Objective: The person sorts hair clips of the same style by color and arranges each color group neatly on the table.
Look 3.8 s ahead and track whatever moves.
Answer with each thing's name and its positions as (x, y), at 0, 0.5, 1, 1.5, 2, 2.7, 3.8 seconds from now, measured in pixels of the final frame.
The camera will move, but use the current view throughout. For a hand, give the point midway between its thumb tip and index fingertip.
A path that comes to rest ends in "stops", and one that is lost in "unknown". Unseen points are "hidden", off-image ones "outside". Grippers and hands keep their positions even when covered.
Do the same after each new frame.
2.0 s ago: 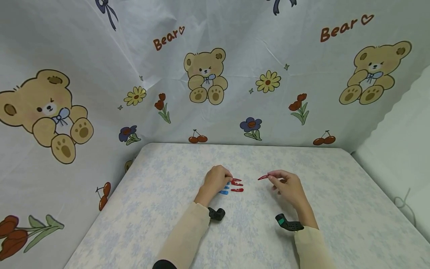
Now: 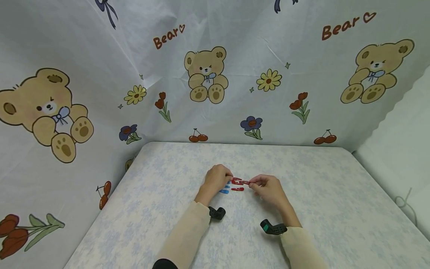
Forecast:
red hair clip: (245, 182) (238, 188) (236, 192) stops
right hand: (253, 185) (246, 190) (245, 194) (244, 195) (244, 195) (244, 195) (245, 191)

